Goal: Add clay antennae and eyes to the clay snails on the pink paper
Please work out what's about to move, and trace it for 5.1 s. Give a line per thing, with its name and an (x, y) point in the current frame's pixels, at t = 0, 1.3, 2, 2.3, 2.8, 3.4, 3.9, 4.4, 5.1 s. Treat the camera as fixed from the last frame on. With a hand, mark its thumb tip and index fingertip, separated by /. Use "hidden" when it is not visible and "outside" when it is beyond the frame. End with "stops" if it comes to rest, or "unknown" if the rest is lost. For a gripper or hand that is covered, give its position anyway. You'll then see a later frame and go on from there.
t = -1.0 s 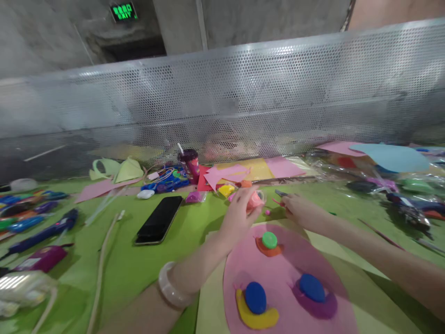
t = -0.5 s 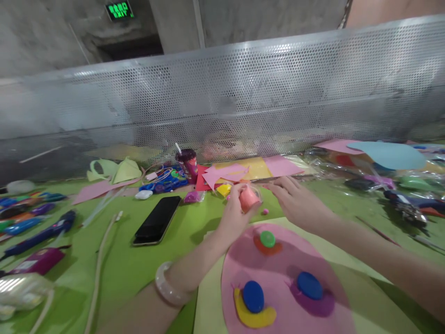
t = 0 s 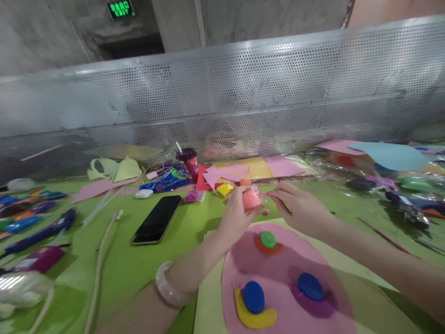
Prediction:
bag of salmon-pink clay: (252, 199) (251, 198) (257, 203) (260, 204) (260, 205) (259, 205) (257, 197) (258, 201) (250, 197)
thin pink sculpting stick: (277, 200) (265, 197) (270, 197) (276, 201) (280, 203) (281, 206) (278, 200) (282, 204) (288, 193)
left hand: (262, 204)/(250, 189) (261, 201)/(257, 188) (264, 205)/(266, 196) (264, 208)/(267, 198) (263, 210)/(267, 198) (264, 211)/(267, 198) (256, 201)/(261, 188) (266, 210)/(260, 193) (261, 203)/(249, 188)
right hand: (277, 198)/(268, 200) (285, 196)/(267, 199) (289, 197)/(274, 200) (281, 196)/(273, 205) (279, 201)/(272, 212) (273, 210)/(270, 219) (270, 201)/(268, 211) (273, 210)/(274, 217) (280, 195)/(278, 200)

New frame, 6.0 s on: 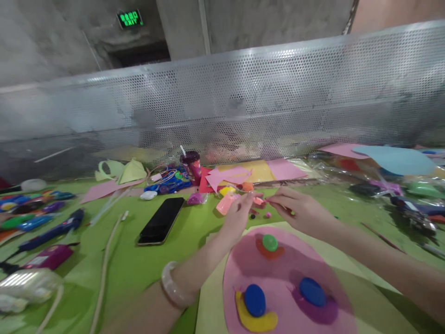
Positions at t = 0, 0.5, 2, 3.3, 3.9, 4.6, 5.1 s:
thin pink sculpting stick: (278, 204) (270, 198) (273, 189) (268, 198) stops
small salmon-pink clay bit: (259, 201) (259, 201) (254, 198) (264, 209) (265, 206) (267, 206) (264, 212)
left hand: (253, 192)/(263, 201) (256, 196)/(261, 199) (258, 198)/(260, 201) (266, 210)/(270, 212) (262, 200)/(268, 207) (262, 203)/(266, 204) (266, 211)/(263, 212)
right hand: (275, 204)/(265, 204) (277, 206)/(268, 203) (280, 194)/(278, 195) (270, 207)/(258, 209) (269, 210)/(261, 203) (272, 204)/(265, 204) (269, 209)/(263, 209)

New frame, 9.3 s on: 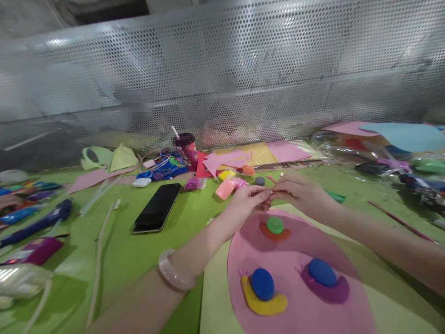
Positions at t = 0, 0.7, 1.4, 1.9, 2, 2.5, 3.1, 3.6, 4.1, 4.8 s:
small salmon-pink clay bit: (271, 191) (269, 188) (269, 190) (273, 190) (273, 190) (273, 189) (276, 185) (283, 206) (294, 227) (300, 249)
right hand: (275, 192)/(271, 195) (275, 189)/(270, 190) (275, 192)/(267, 191) (276, 189)/(276, 194) (277, 188)/(273, 193) (275, 187)/(275, 192) (275, 183)/(275, 187) (289, 201)/(285, 210) (294, 224)/(292, 229) (296, 246)/(298, 252)

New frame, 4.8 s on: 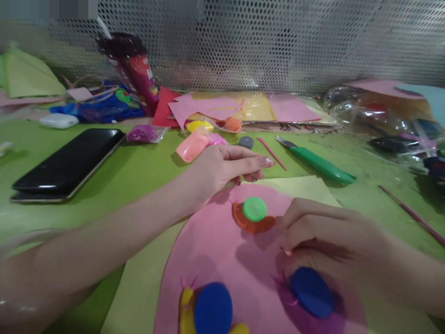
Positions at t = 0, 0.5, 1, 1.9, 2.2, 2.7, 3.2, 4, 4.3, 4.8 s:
small salmon-pink clay bit: (288, 251) (281, 251) (285, 264) (280, 266) (281, 267) (280, 270) (283, 268) stops
left hand: (269, 161)/(268, 167) (267, 160)/(266, 168) (270, 159)/(267, 168) (269, 157)/(268, 166) (269, 158)/(265, 167) (269, 161)/(267, 168) (266, 159)/(264, 166) (271, 168)/(264, 169) (268, 154)/(265, 159) (273, 163)/(270, 153)
right hand: (286, 249)/(287, 260) (288, 248)/(278, 259) (282, 264)/(285, 276) (284, 256)/(266, 262) (308, 257)/(292, 279) (308, 262)/(279, 275) (312, 246)/(286, 262) (286, 166)/(271, 174) (282, 164)/(275, 165) (287, 171)/(275, 171)

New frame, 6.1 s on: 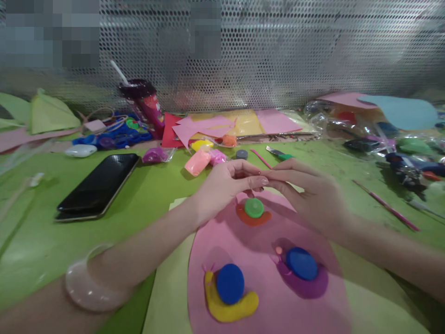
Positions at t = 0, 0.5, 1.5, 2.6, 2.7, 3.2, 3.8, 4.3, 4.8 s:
small salmon-pink clay bit: (266, 177) (279, 176) (269, 181) (266, 177) (268, 179) (266, 173) (264, 173) (274, 179) (273, 180)
right hand: (272, 179)/(260, 178) (273, 177)/(274, 182) (273, 180)/(272, 184) (273, 178)/(265, 180) (273, 181)/(268, 186) (276, 177)/(266, 178) (276, 179)/(263, 175) (274, 178)/(272, 182) (277, 176)/(271, 181)

